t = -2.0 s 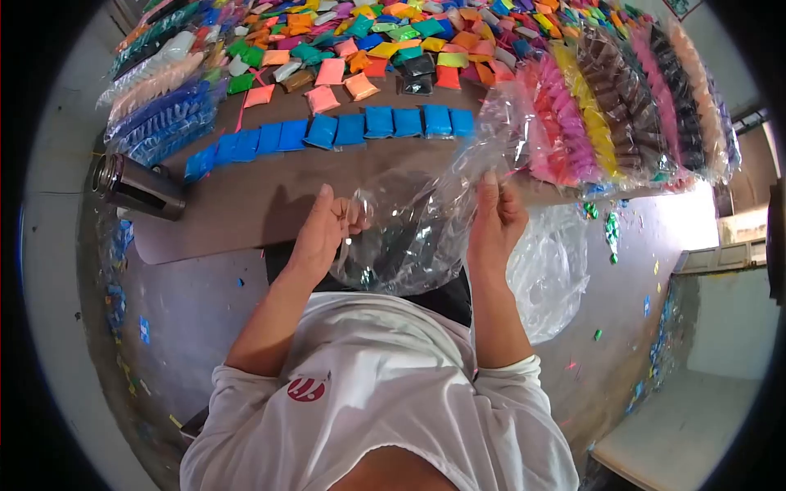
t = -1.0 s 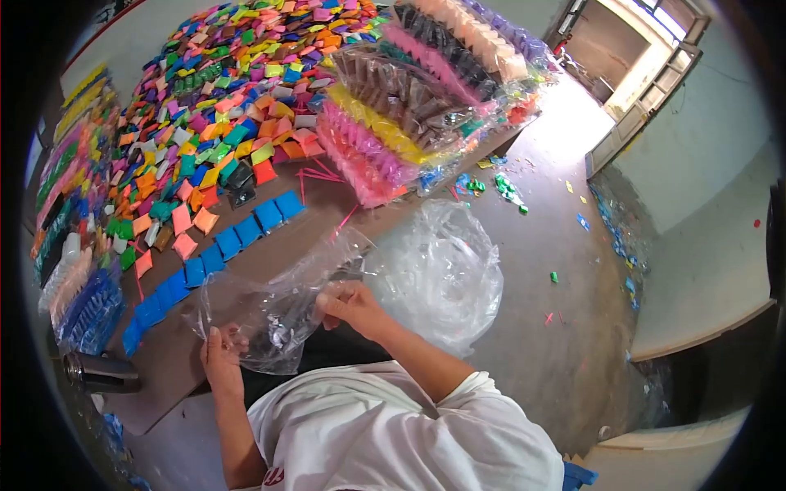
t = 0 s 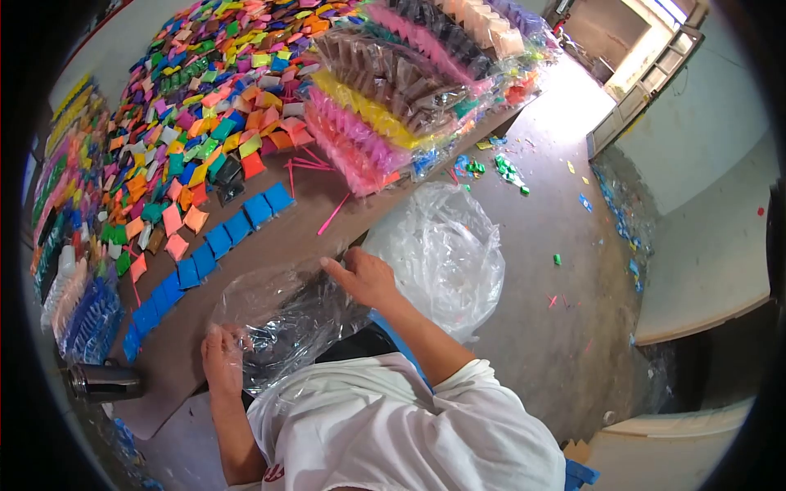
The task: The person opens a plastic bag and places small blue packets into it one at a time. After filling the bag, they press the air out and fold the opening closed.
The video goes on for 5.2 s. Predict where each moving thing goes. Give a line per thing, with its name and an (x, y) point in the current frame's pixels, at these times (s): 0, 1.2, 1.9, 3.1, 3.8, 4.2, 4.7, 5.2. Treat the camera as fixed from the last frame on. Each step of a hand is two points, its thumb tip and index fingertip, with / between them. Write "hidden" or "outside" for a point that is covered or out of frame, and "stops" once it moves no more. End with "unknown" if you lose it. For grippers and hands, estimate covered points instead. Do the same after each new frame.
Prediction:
clear plastic bag: (285, 317) (237, 291) (217, 295) (228, 301) (255, 305) (256, 300) (256, 307) (256, 295)
left hand: (210, 326)/(227, 346) (165, 306)/(182, 321) (160, 294)/(181, 306) (198, 315)/(201, 309) (199, 318)/(199, 309) (201, 317)/(199, 308) (202, 321)/(203, 313) (191, 311)/(194, 304)
right hand: (324, 267)/(351, 263) (296, 238)/(305, 220) (218, 311)/(203, 288) (225, 349)/(220, 329) (220, 337)/(212, 326) (218, 341)/(213, 322) (301, 307)/(300, 298) (299, 295)/(289, 276)

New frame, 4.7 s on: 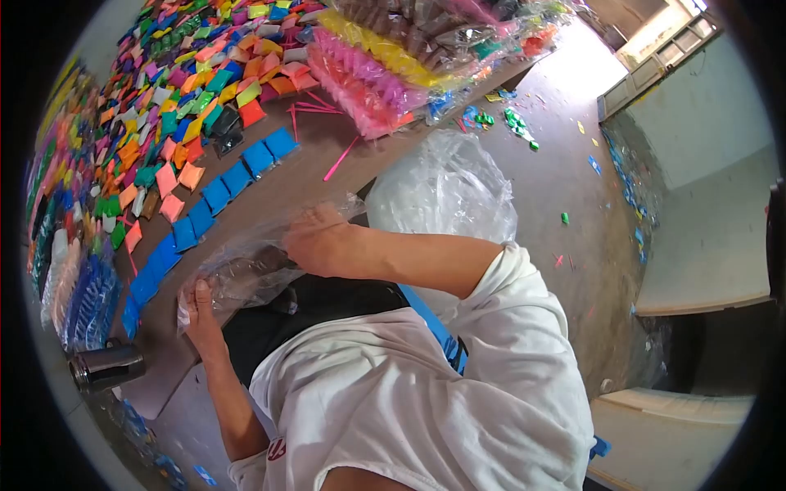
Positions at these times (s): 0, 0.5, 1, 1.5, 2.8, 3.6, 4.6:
clear plastic bag: (258, 264) (257, 251) (272, 253) (298, 259) (296, 288) (279, 293) (239, 316)
left hand: (199, 284)/(200, 276) (187, 275)/(191, 267) (199, 273)/(199, 264) (233, 280)/(230, 272) (215, 292)/(224, 288) (216, 284)/(223, 275) (169, 313)/(177, 304)
right hand: (307, 261)/(306, 250) (305, 248)/(293, 228) (333, 251)/(331, 233) (354, 259)/(365, 238) (373, 300)/(372, 290) (326, 340)/(296, 300) (321, 331)/(293, 320)

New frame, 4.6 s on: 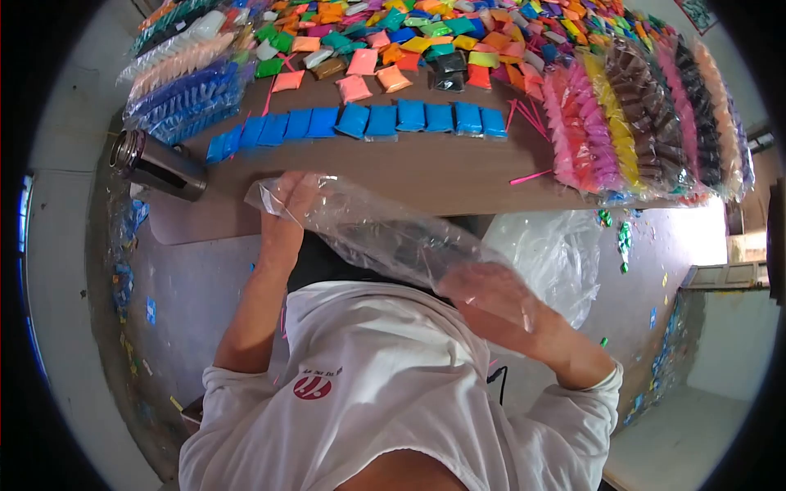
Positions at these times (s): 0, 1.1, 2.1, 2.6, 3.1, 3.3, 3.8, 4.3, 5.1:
clear plastic bag: (393, 239) (377, 182) (402, 181) (390, 189) (399, 172) (388, 167) (399, 168) (393, 179) (375, 185)
pair of blue packets: (480, 120) (480, 120) (465, 115) (467, 109) (581, 178) (432, 184) (384, 187) (359, 201) (342, 205)
left hand: (309, 177)/(321, 176) (293, 163)/(303, 161) (310, 172)/(315, 177) (303, 175)/(311, 179) (313, 158)/(321, 162) (332, 159)/(335, 159) (339, 157)/(343, 158) (336, 159)/(342, 158) (315, 158)/(326, 161)
right hand: (457, 306)/(443, 280) (537, 315)/(497, 285) (471, 129)/(468, 97) (472, 116)/(469, 90) (612, 202)/(571, 141) (437, 201)/(426, 143) (388, 190)/(390, 159) (363, 197)/(366, 170) (350, 201)/(349, 183)

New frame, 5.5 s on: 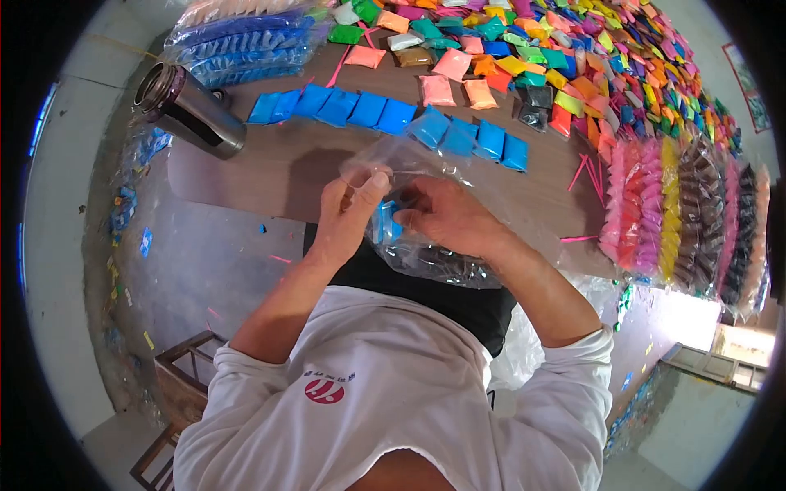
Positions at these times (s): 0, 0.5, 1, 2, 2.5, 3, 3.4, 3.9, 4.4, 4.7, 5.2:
clear plastic bag: (436, 215) (427, 207) (445, 225) (450, 222) (453, 215) (465, 199) (427, 203) (448, 200) (448, 200) (450, 202) (444, 192)
pair of blue packets: (388, 221) (387, 215) (415, 226) (402, 227) (404, 226) (417, 218) (398, 227) (414, 220) (408, 216) stops
pair of blue packets: (502, 146) (502, 146) (502, 146) (487, 133) (512, 119) (531, 264) (479, 194) (475, 212) (469, 204) (449, 202) (466, 202)
left hand: (380, 179)/(387, 177) (367, 162)/(383, 171) (364, 180)/(380, 190) (357, 178)/(370, 189) (359, 173)/(370, 194) (378, 160)/(391, 184) (359, 171)/(379, 183) (381, 168)/(400, 177) (376, 168)/(398, 179) stops
right hand: (404, 217)/(404, 201) (420, 204)/(419, 199) (676, 173)/(655, 154) (491, 152)/(493, 126) (518, 139)/(525, 118) (543, 290)/(571, 233) (480, 202)/(500, 191) (477, 219)/(492, 202) (475, 209)/(488, 197) (457, 206)/(471, 197) (468, 207)/(487, 189)

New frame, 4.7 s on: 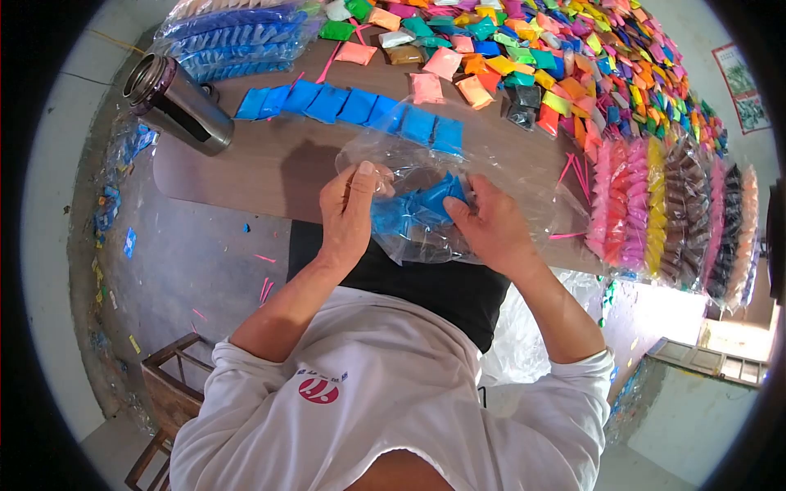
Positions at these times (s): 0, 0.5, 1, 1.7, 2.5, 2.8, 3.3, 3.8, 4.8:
clear plastic bag: (442, 199) (436, 189) (438, 192) (431, 193) (447, 181) (446, 195) (446, 171) (451, 178) (449, 185)
pair of blue packets: (392, 215) (397, 216) (385, 217) (377, 218) (381, 195) (382, 201) (377, 187) (382, 196) (381, 197)
pair of blue packets: (440, 199) (455, 198) (425, 203) (407, 211) (406, 188) (410, 199) (401, 181) (409, 196) (409, 204)
left hand: (365, 165)/(389, 176) (366, 166)/(387, 177) (360, 165)/(378, 185) (361, 186)/(375, 187) (378, 201)/(367, 192) (373, 201)/(366, 190) (374, 186)/(369, 174) (374, 193)/(371, 183) (386, 202)/(376, 183)
right hand: (449, 202)/(462, 194) (460, 204)/(478, 186) (428, 209)/(446, 192) (408, 211)/(428, 218) (414, 193)/(432, 204) (420, 213)/(426, 197) (402, 187)/(408, 166) (413, 203)/(411, 186) (416, 207)/(401, 185)

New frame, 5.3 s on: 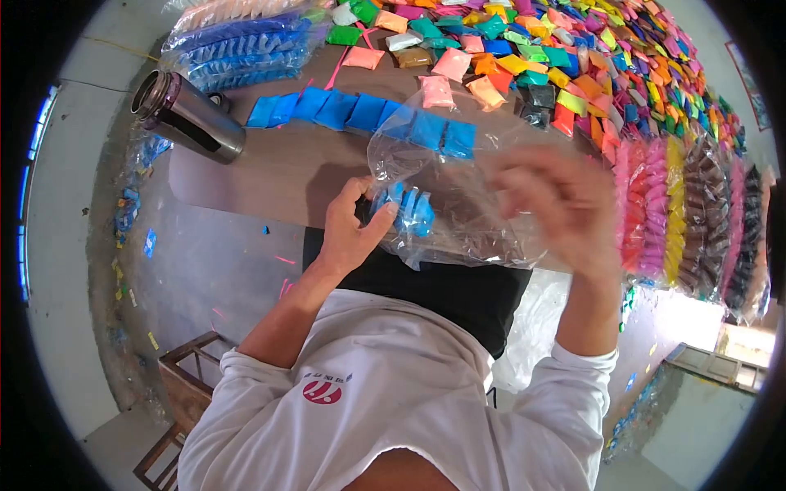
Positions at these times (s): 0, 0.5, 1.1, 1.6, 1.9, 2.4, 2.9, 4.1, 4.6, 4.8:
pair of blue packets: (442, 135) (442, 135) (424, 123) (513, 110) (641, 174) (472, 159) (467, 203) (451, 234) (446, 227) (446, 226)
left hand: (387, 207)/(383, 187) (387, 207)/(381, 189) (384, 201)/(378, 189) (382, 199)/(374, 198) (380, 197)/(372, 201) (379, 197)/(378, 190) (378, 191)/(379, 184) stops
right hand: (510, 179)/(499, 158) (482, 156)/(472, 116) (443, 150)/(435, 104) (503, 128)/(512, 95) (642, 189)/(637, 146) (464, 171)/(485, 150) (461, 202)/(472, 197) (441, 214)/(440, 200) (446, 235)/(447, 213) (450, 221)/(444, 210)

